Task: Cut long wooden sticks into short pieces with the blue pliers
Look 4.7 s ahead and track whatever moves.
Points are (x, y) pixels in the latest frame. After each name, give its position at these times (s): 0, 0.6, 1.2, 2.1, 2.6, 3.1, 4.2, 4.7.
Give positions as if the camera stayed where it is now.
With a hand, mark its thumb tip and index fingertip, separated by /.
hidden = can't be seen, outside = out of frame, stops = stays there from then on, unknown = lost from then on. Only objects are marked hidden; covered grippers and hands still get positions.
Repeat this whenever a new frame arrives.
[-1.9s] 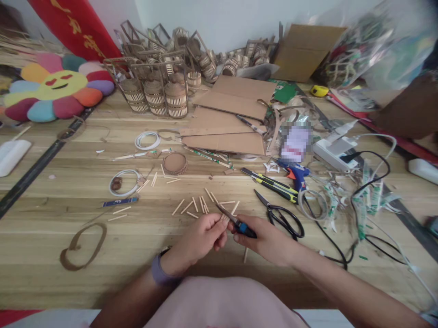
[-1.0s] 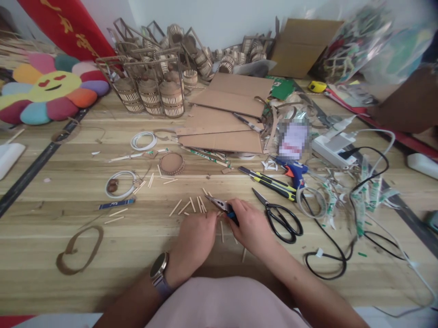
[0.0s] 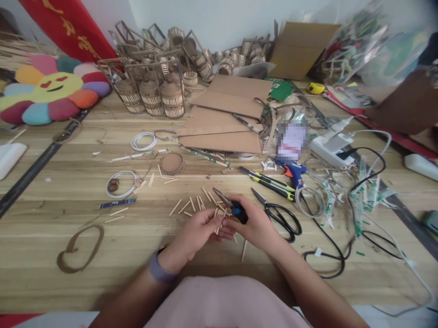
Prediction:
blue-handled pliers: (235, 209) (227, 215) (256, 195) (260, 199) (246, 200) (253, 200) (281, 195) (291, 191)
green and white chopstick wrapper: (207, 156) (207, 156) (207, 156) (207, 156) (207, 156) (213, 158) (256, 193) (259, 209)
pile of short wooden pieces: (202, 203) (202, 203) (202, 203) (201, 204) (204, 221) (206, 210) stops
left hand: (228, 214)/(228, 224) (223, 209)/(224, 216) (205, 199)/(209, 190) (215, 226)/(221, 219) (221, 199)/(219, 200) (204, 162)/(202, 157) (234, 201)/(236, 198) (236, 231)/(229, 246)
right hand: (227, 218)/(225, 203) (216, 227)/(216, 199) (244, 198)/(245, 187) (248, 197)/(248, 190) (238, 201)/(238, 192) (243, 199)/(243, 192) (271, 184)/(268, 193) (282, 179)/(280, 185)

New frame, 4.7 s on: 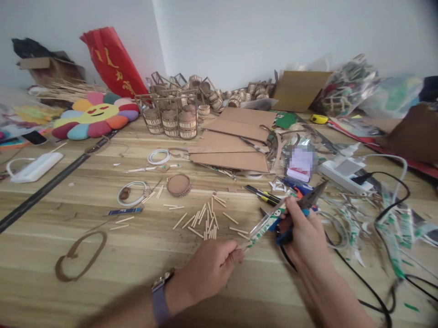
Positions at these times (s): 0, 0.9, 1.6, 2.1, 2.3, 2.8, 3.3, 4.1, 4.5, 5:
blue-handled pliers: (301, 210) (236, 251) outside (281, 233) (235, 249) (249, 234) (250, 235) (243, 240) (241, 240) (243, 272)
green and white chopstick wrapper: (267, 224) (237, 279) hidden hidden hidden hidden hidden hidden hidden hidden
long wooden stick: hidden hidden (206, 227) (216, 234) (217, 236) (235, 225) (238, 218) (217, 212) (222, 207) (219, 200)
long wooden stick: hidden hidden (209, 228) (225, 243) stops
left hand: (243, 252)/(235, 271) (212, 211)/(216, 224) (200, 201)/(200, 211) (215, 212)/(216, 222) (216, 214)/(218, 226) (217, 218)/(220, 229) (243, 255)/(242, 286) (229, 225)/(230, 234) (235, 235)/(236, 243) (231, 237)/(234, 246)
right hand: (290, 195)/(290, 204) (223, 250)/(229, 262) outside (272, 234)/(274, 236) (229, 256)/(228, 257) (237, 235)/(240, 244) (232, 234)/(238, 240) (222, 251)/(226, 227) (225, 249)/(225, 224) (231, 251)/(224, 254)

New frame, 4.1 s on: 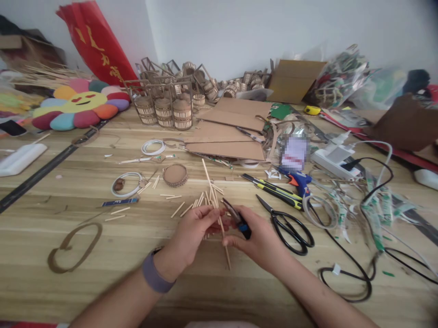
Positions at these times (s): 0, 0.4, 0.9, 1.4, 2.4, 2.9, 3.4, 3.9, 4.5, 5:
blue-handled pliers: (240, 224) (238, 224) (242, 252) (253, 215) (268, 233) (248, 236) stops
long wooden stick: (214, 199) (219, 193) (217, 186) (202, 182) (224, 199) (235, 214) stops
small bunch of short wooden pieces: hidden hidden (225, 226) (214, 214) (219, 228) (225, 238) stops
left hand: (227, 210)/(228, 219) (233, 218)/(234, 227) (230, 220)/(233, 229) (222, 207)/(221, 214) (229, 221)/(229, 225) (237, 238)/(238, 243) (236, 239)/(237, 246) (238, 240)/(238, 248) stops
right hand: (220, 236)/(223, 213) (222, 234)/(222, 210) (229, 233)/(223, 237) (230, 229)/(236, 216) (264, 244)/(254, 242) (244, 253)/(238, 251) (242, 253)/(236, 255) (242, 256)/(237, 255) (246, 262)/(237, 259) (249, 265)/(240, 258)

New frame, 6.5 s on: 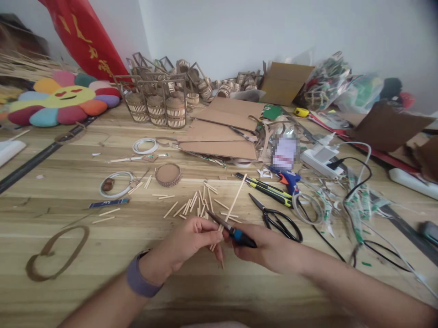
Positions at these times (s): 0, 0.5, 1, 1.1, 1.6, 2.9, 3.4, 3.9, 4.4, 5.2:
blue-handled pliers: (237, 235) (238, 235) (236, 234) (237, 234) (256, 209) (245, 218) (230, 232) (233, 233) (224, 228) (250, 237)
long wooden stick: (231, 210) (230, 214) (230, 210) (230, 209) (229, 192) (254, 207) (238, 220) (225, 208) (224, 203) (221, 207)
small bunch of short wooden pieces: (216, 238) (217, 237) (216, 236) (216, 236) (209, 217) (212, 219) hidden hidden hidden (214, 226)
left hand: (231, 236)/(229, 248) (229, 231)/(229, 242) (229, 231)/(229, 243) (229, 231)/(227, 244) (214, 214)/(215, 226) (216, 221)/(216, 234) (223, 229)/(224, 239) (225, 230)/(225, 236) (226, 229)/(226, 232) (226, 222)/(224, 232)
right hand: (238, 253)/(231, 247) (243, 257)/(231, 249) (241, 252)/(232, 246) (238, 250)/(230, 246) (245, 216)/(243, 211) (237, 219)/(235, 218) (227, 239)/(220, 217) (220, 241)/(217, 215) (212, 241)/(217, 209) (243, 253)/(239, 251)

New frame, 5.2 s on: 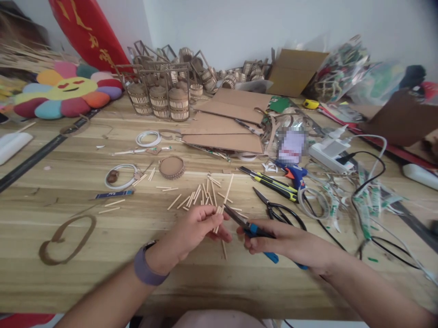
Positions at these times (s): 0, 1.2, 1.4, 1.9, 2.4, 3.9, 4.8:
blue-handled pliers: (254, 231) (242, 228) (242, 228) (242, 229) (241, 226) (237, 211) (255, 213)
long wooden stick: (225, 200) (233, 210) (233, 210) (234, 210) (233, 208) (230, 213) (239, 222)
small bunch of short wooden pieces: (218, 219) (221, 227) (221, 227) (222, 227) (220, 221) hidden (228, 227)
left hand: (230, 215)/(228, 225) (235, 222)/(233, 236) (235, 223)/(233, 236) (234, 223)/(230, 237) (234, 216)/(230, 231) (217, 220)/(215, 228) (234, 228)/(227, 246)
right hand: (247, 245)/(243, 244) (236, 244)/(227, 238) (239, 244)/(230, 241) (239, 239)/(237, 241) (240, 242)/(230, 235) (232, 214)/(234, 211) (239, 217)/(242, 221)

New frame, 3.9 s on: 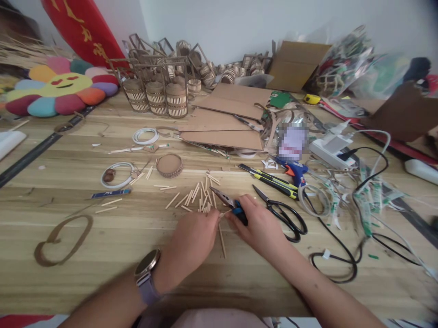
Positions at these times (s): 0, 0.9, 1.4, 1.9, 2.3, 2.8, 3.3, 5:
blue-handled pliers: (236, 210) (254, 211) (249, 216) (237, 221) (240, 222) (231, 219) (233, 216) hidden
long wooden stick: (229, 211) (238, 220) (234, 226) (225, 226) (225, 219) (221, 202) (223, 203) (230, 217)
left hand: (216, 219)/(214, 227) (232, 228)/(226, 245) (222, 207)/(220, 222) (228, 217)/(225, 230) (235, 225)/(227, 240) (229, 213)/(226, 219) (230, 211)/(229, 217) (237, 222)/(234, 236)
right hand: (231, 212)/(233, 209) (238, 216)/(241, 219) (237, 220)/(235, 219) (234, 228)/(222, 202) (233, 227)/(220, 200) (217, 230)/(223, 193) (215, 232)/(225, 192) unknown

